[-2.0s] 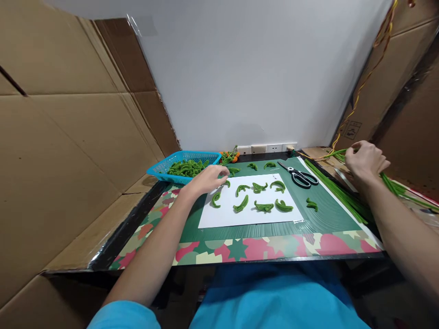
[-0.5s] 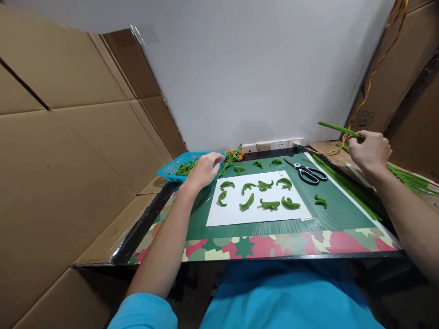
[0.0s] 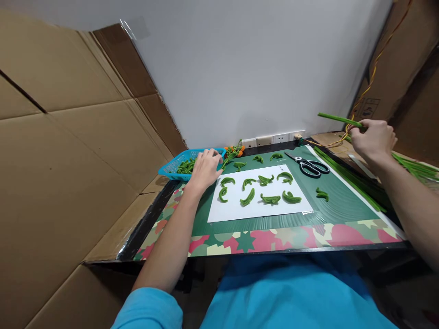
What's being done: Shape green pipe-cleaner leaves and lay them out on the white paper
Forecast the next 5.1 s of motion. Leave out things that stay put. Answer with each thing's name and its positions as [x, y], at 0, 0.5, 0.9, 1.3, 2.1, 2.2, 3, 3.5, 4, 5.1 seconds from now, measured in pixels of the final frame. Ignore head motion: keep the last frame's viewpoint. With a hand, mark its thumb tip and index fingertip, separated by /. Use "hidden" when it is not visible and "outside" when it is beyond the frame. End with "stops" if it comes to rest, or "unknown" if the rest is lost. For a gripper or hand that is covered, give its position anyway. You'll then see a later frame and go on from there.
long green pipe cleaner: [365, 127] [364, 128] [363, 130] [360, 132] [357, 132] [356, 132] [351, 133] [354, 129] [349, 132] hidden
orange flower sprig: [233, 152] [233, 152] [235, 152] [236, 150] [242, 151] stops
green pipe-cleaner leaf: [320, 192] [320, 192] [320, 192] [320, 192] [320, 192] [320, 192] [320, 192] [318, 189] [266, 143] [230, 162]
left hand: [221, 169]/[222, 166] [218, 172]/[223, 172] [220, 164]/[218, 169] [219, 159]/[216, 164] [219, 161]/[224, 163] [219, 162]/[224, 164] [265, 168]/[275, 167] [316, 187]/[323, 192] [273, 148]/[275, 150] [230, 172]/[227, 178]

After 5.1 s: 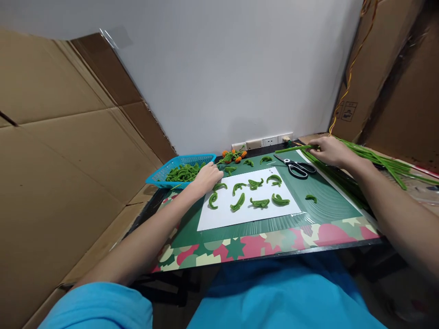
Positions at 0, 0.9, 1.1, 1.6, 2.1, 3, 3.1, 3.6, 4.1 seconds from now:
green pipe-cleaner leaf: [274, 179] [274, 179] [274, 179] [274, 179] [274, 179] [274, 179] [274, 179] [274, 181] [283, 190]
green pipe-cleaner leaf: [212, 201] [213, 202] [214, 199] [209, 212] [209, 217] stops
green pipe-cleaner leaf: [238, 204] [238, 204] [238, 204] [238, 204] [238, 204] [240, 222] stops
green pipe-cleaner leaf: [259, 203] [259, 203] [259, 203] [259, 203] [259, 203] [265, 219] stops
green pipe-cleaner leaf: [280, 201] [280, 201] [280, 201] [282, 203] hidden hidden hidden [292, 208] [292, 208]
green pipe-cleaner leaf: [221, 168] [218, 178] stops
left hand: [221, 179]/[218, 184] [218, 193]/[213, 192] [221, 199]/[214, 199] [218, 211]/[218, 213] [215, 221]/[217, 211] [236, 226]/[236, 226] [233, 220]/[235, 221] [244, 188]/[241, 187] [243, 194]/[240, 196]

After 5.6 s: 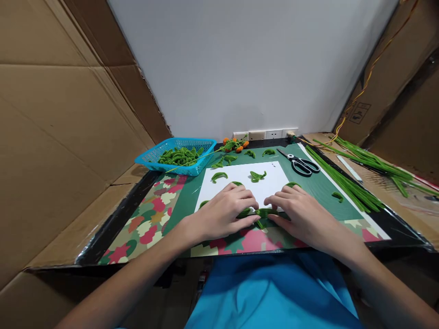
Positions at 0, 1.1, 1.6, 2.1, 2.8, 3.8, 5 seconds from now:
green pipe-cleaner leaf: [237, 184] [237, 184] [237, 184] [237, 184] [237, 184] [237, 184] [230, 190]
green pipe-cleaner leaf: [204, 204] [204, 204] [204, 204] [204, 204] [211, 206] [222, 202] [203, 217]
green pipe-cleaner leaf: [265, 213] [258, 208] [261, 202] [260, 206] [264, 209] stops
left hand: [259, 217]/[258, 213] [235, 219]/[238, 209] [232, 221]/[240, 207] [226, 208]/[229, 196] [218, 209]/[219, 211] [221, 207]/[228, 198] [226, 189]/[226, 192]
right hand: [269, 214]/[267, 211] [260, 225]/[264, 230] [265, 210]/[263, 213] [262, 207]/[262, 209] [255, 198]/[248, 190] [253, 170]/[252, 175] [238, 187]/[233, 190]

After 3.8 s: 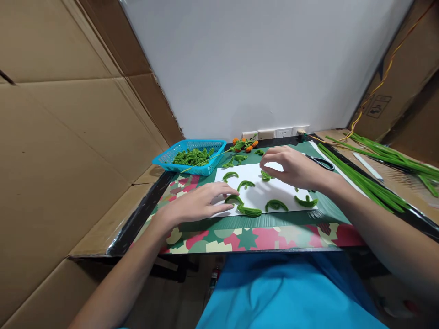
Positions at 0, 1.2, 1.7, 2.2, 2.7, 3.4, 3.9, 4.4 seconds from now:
green pipe-cleaner leaf: [246, 184] [241, 188] [236, 190] [223, 191] stops
green pipe-cleaner leaf: [266, 175] hidden hidden [264, 178] [244, 185] [242, 190] stops
green pipe-cleaner leaf: [234, 199] [216, 213] stops
left hand: [233, 204]/[239, 196] [237, 187]/[237, 190] [235, 191]/[232, 191] [226, 183]/[223, 187] [232, 192]/[231, 187] [227, 185]/[224, 186] [224, 179]/[224, 183] [213, 182]/[219, 181]
right hand: [264, 168]/[263, 173] [249, 185]/[244, 188] [249, 180]/[252, 180] [265, 182]/[264, 180] [247, 189]/[245, 186] [232, 175]/[227, 174] [237, 176]/[233, 177] [236, 181]/[227, 188]

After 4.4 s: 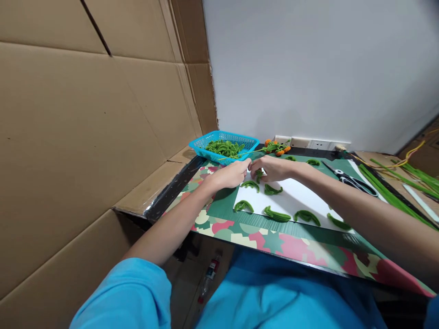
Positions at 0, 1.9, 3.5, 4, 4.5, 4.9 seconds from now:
green pipe-cleaner leaf: [258, 175] [291, 185] stops
green pipe-cleaner leaf: hidden [260, 160] [258, 159] [273, 158] [331, 172] [329, 176]
left hand: [242, 173]/[247, 173] [257, 170]/[253, 176] [254, 174]/[253, 176] [254, 172]/[254, 175] [257, 170]/[256, 172] [259, 169]/[256, 171]
right hand: [264, 177]/[254, 182] [294, 181]/[288, 185] [263, 163]/[257, 162] [276, 163]/[274, 164] [326, 179]/[326, 180] [325, 180]/[322, 177]

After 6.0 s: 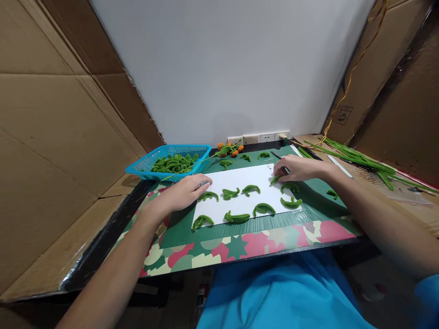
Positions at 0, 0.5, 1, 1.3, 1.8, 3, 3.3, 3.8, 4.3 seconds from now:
green pipe-cleaner leaf: [290, 187] [290, 187] [290, 187] [290, 187] [290, 187] [281, 183] stops
green pipe-cleaner leaf: [275, 179] [275, 175] [282, 164] [275, 170] [273, 172] stops
green pipe-cleaner leaf: [263, 155] [263, 155] [263, 155] [263, 155] [263, 155] [263, 155] [263, 155] [263, 155] [258, 162]
right hand: [278, 181]/[278, 181] [279, 177]/[279, 179] [280, 169]/[281, 169] [277, 173]/[274, 173] [275, 175]/[269, 169] [282, 185]/[285, 185] [281, 184]/[281, 182] [270, 156]/[264, 153] [258, 166]/[258, 165]

